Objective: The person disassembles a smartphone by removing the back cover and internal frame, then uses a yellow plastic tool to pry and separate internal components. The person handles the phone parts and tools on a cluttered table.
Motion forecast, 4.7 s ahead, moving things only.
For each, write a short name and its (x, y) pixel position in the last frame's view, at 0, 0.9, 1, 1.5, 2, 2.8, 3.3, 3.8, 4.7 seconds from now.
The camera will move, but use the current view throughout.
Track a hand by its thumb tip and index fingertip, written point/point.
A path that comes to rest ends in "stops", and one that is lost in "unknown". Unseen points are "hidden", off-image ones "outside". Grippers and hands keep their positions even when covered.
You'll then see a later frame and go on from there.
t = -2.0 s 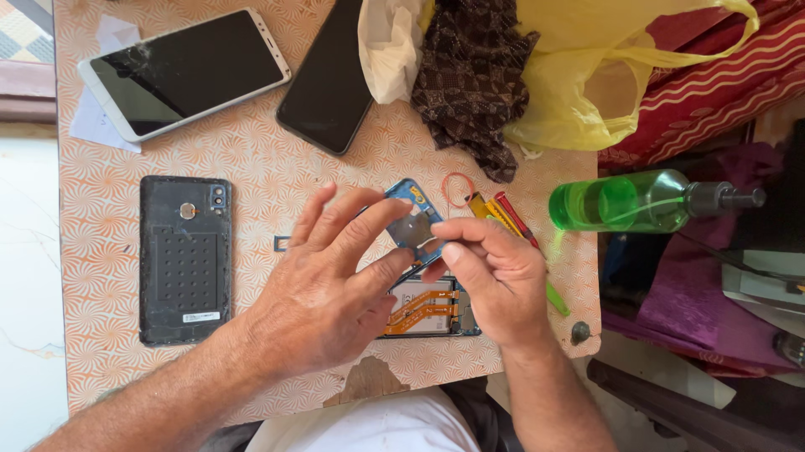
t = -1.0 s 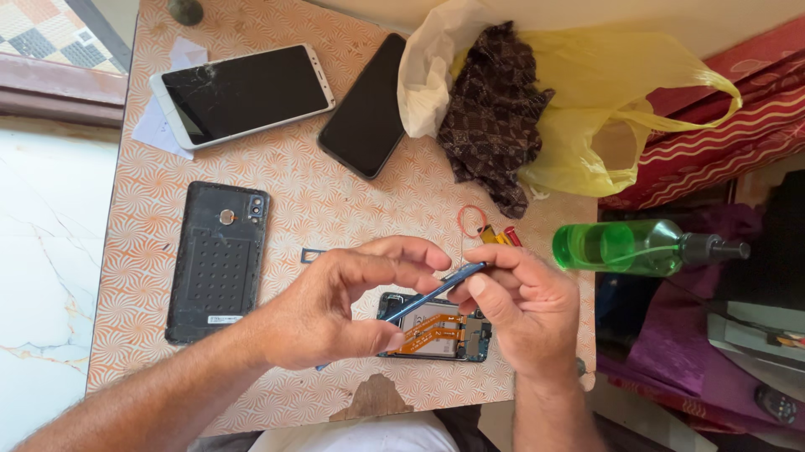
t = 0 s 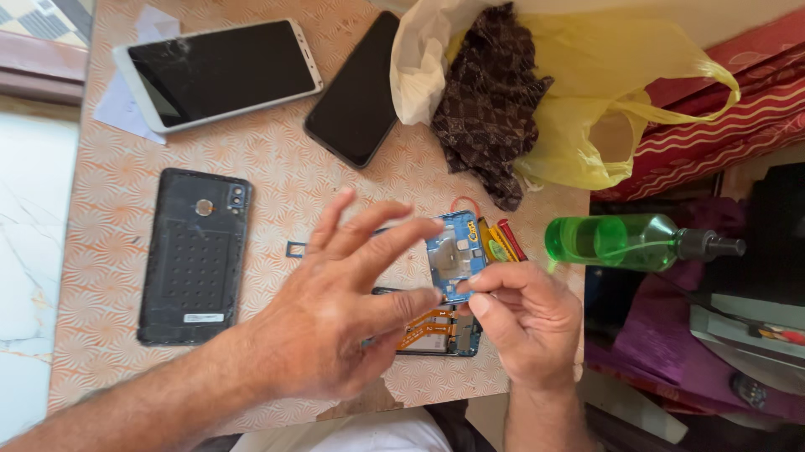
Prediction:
blue phone mid-frame: (434, 266) (438, 317) (438, 319) (434, 319) (430, 319) (425, 312) (416, 291) (418, 296) (391, 251)
left hand: (393, 335)/(440, 304) (404, 308)/(403, 303) (403, 308)/(403, 305) (401, 300)/(399, 302) (398, 297)/(398, 302) (402, 299)/(403, 313) (397, 270)/(401, 298) (402, 275)/(405, 305) (383, 245)/(388, 270)
right hand: (480, 298)/(482, 281) (523, 323)/(532, 306) (521, 324)/(528, 305) (515, 325)/(527, 302) (514, 324)/(523, 297) (496, 308)/(513, 250) (463, 297)/(453, 262) (465, 297)/(452, 260) (484, 301)/(491, 272)

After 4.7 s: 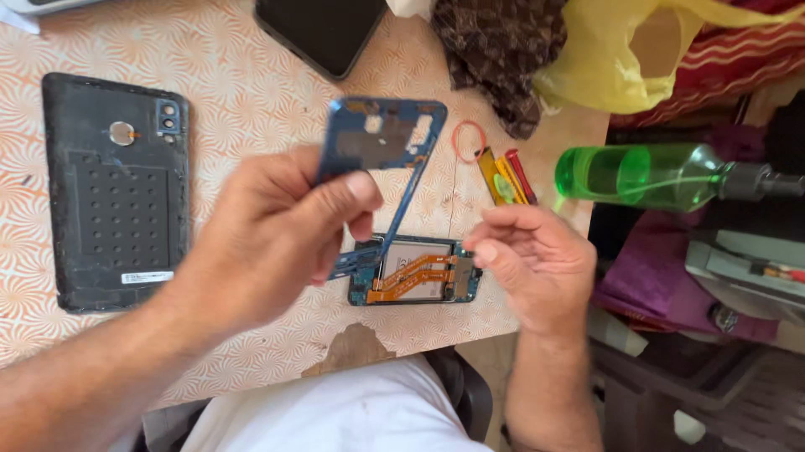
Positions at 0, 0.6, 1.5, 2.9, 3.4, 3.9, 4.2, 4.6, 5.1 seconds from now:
blue phone mid-frame: (375, 188) (317, 172) (323, 181) (323, 181) (323, 181) (323, 181) (323, 181) (334, 169) (337, 185)
opened phone body with orange flex cables: (414, 271) (423, 269) (453, 283) (483, 302) (482, 261) (459, 273) (466, 271) (450, 267) (441, 259)
left hand: (367, 184)/(373, 216) (331, 146)/(285, 160) (417, 294)/(433, 248) (410, 267)/(419, 252) (458, 307)/(464, 269) (429, 265)/(440, 269) (407, 267)/(398, 249) (356, 236)/(299, 129) (342, 178)/(314, 156)
right hand: (483, 247)/(492, 213) (444, 312)/(458, 235) (456, 312)/(465, 247) (537, 320)/(535, 202) (491, 233)/(469, 181) (476, 242)/(446, 192) (487, 249)/(467, 194) (469, 254)/(467, 200) (452, 252)/(456, 205)

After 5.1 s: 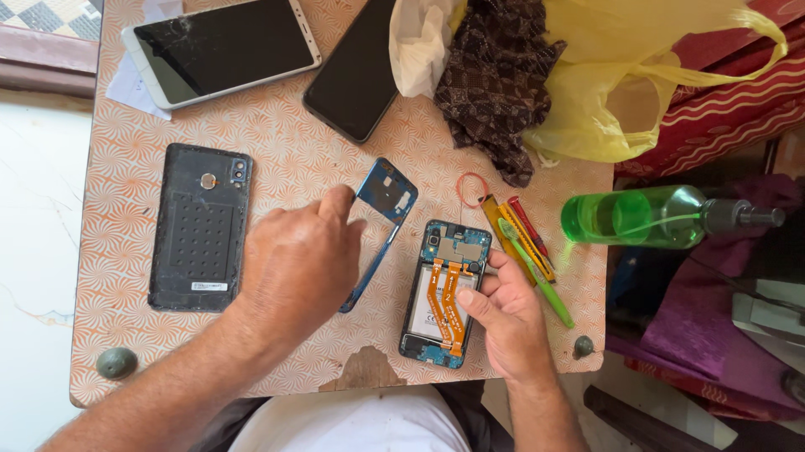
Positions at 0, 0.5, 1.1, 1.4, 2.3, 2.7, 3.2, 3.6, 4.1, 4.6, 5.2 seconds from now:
blue phone mid-frame: (367, 235) (381, 256) (373, 246) (385, 264) (415, 273) (408, 273) (352, 234) (343, 238) (388, 262) (363, 240) (382, 267)
opened phone body with orange flex cables: (445, 294) (438, 294) (439, 289) (437, 287) (454, 289) (447, 287) (429, 285) (420, 282) (385, 265) stops
left hand: (364, 226)/(344, 210) (365, 229)/(372, 224) (374, 242)/(381, 245) (406, 270)/(391, 270) (437, 299)/(401, 240) (397, 246)/(388, 220) (351, 205)/(357, 200) (349, 211)/(358, 206) (353, 218)/(372, 216) (371, 284)/(386, 180) (347, 254)/(408, 219)
right hand: (463, 293)/(468, 252) (455, 293)/(461, 251) (454, 290)/(459, 251) (451, 289)/(457, 249) (456, 286)/(464, 245) (458, 283)/(465, 243) (445, 285)/(462, 239) (443, 287)/(462, 245) (424, 288)/(419, 259) (356, 301)/(358, 277) (425, 295)/(438, 269)

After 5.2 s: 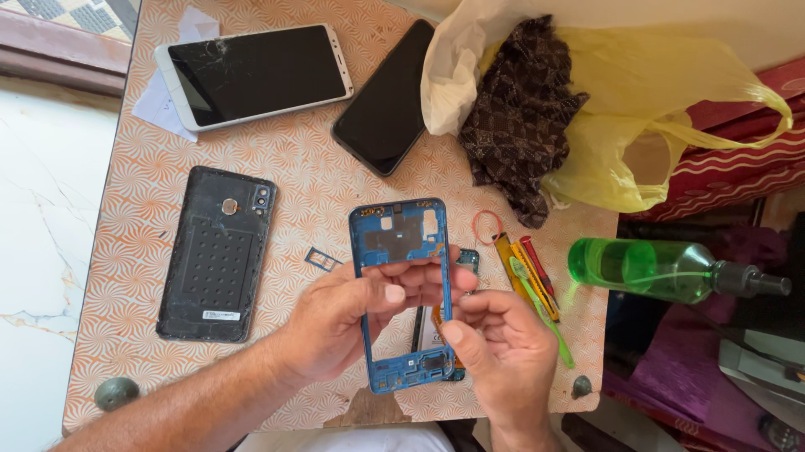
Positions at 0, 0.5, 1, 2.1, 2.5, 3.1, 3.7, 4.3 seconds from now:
blue phone mid-frame: (406, 295) (409, 294) (389, 303) (381, 302) (430, 295) (439, 314) stops
left hand: (396, 292)/(451, 256) (419, 290)/(436, 264) (418, 294)/(415, 266) (424, 294)/(419, 267) (411, 297)/(429, 267) (420, 312)/(449, 283) (427, 300)/(438, 321) (427, 299)/(436, 324)
right hand: (452, 329)/(466, 303) (456, 328)/(460, 307) (407, 366)/(423, 329) (388, 370)/(402, 339) (474, 320)/(478, 300) (478, 337)/(491, 297) (481, 330)/(495, 289) (479, 329)/(490, 291)

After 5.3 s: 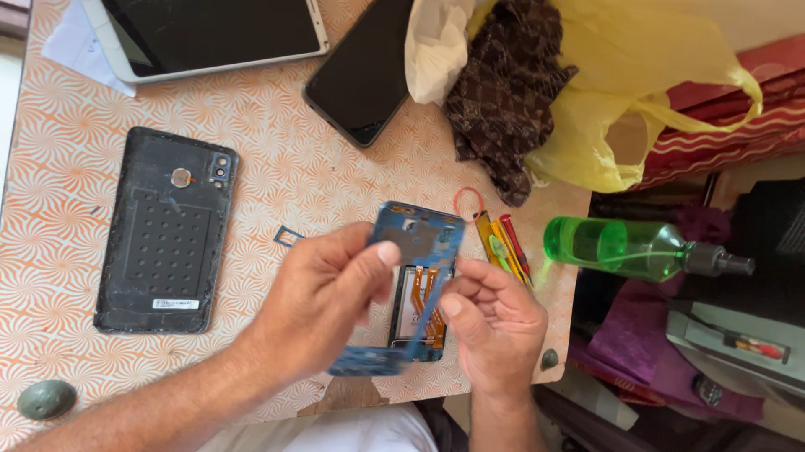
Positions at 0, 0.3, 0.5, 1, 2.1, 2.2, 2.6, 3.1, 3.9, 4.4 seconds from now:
blue phone mid-frame: (400, 291) (356, 259) (350, 257) (355, 269) (359, 271) (364, 266) (341, 275) (343, 287) (352, 297) (376, 293)
opened phone body with orange flex cables: (420, 299) (420, 299) (420, 299) (420, 299) (420, 299) (420, 299) (425, 290) (444, 311) (342, 235) (317, 243)
left hand: (389, 253)/(395, 282) (344, 218)/(351, 260) (346, 221)/(351, 258) (349, 227)/(344, 271) (354, 232)/(346, 278) (356, 230)/(347, 274) (353, 235)/(339, 193) (350, 251)/(325, 183) (315, 186)/(367, 176) (323, 215)/(349, 187)
right hand: (451, 302)/(465, 261) (447, 302)/(449, 280) (421, 304)/(417, 285) (409, 317)/(412, 272) (416, 303)/(466, 250) (392, 316)/(476, 243) (387, 324)/(465, 237) (428, 318)/(448, 269) (400, 284)/(428, 241) (406, 293)/(408, 252)

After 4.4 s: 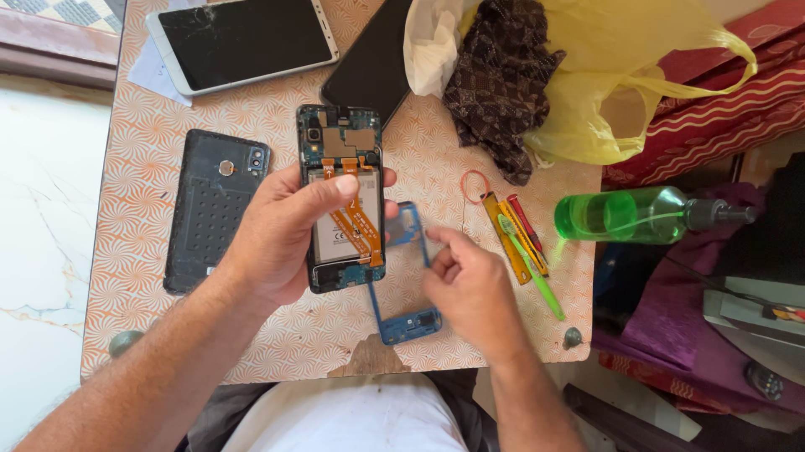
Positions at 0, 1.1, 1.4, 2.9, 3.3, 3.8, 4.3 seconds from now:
blue phone mid-frame: (400, 274) (450, 232) (452, 235) (390, 224) (387, 222) (388, 223) (419, 238)
opened phone body with orange flex cables: (341, 198) (379, 221) (375, 223) (355, 220) (357, 219) (372, 220) (393, 235)
left hand: (347, 182)/(370, 165) (379, 217)/(407, 207) (373, 214)/(409, 205) (295, 185)/(402, 169) (299, 195)/(403, 169) (320, 197)/(400, 155) (364, 204)/(421, 167)
right hand: (428, 274)/(429, 237) (486, 245)/(456, 224) (500, 249)/(436, 220) (373, 265)/(413, 196) (356, 268)/(414, 194) (367, 270)/(408, 201) (406, 276)/(429, 219)

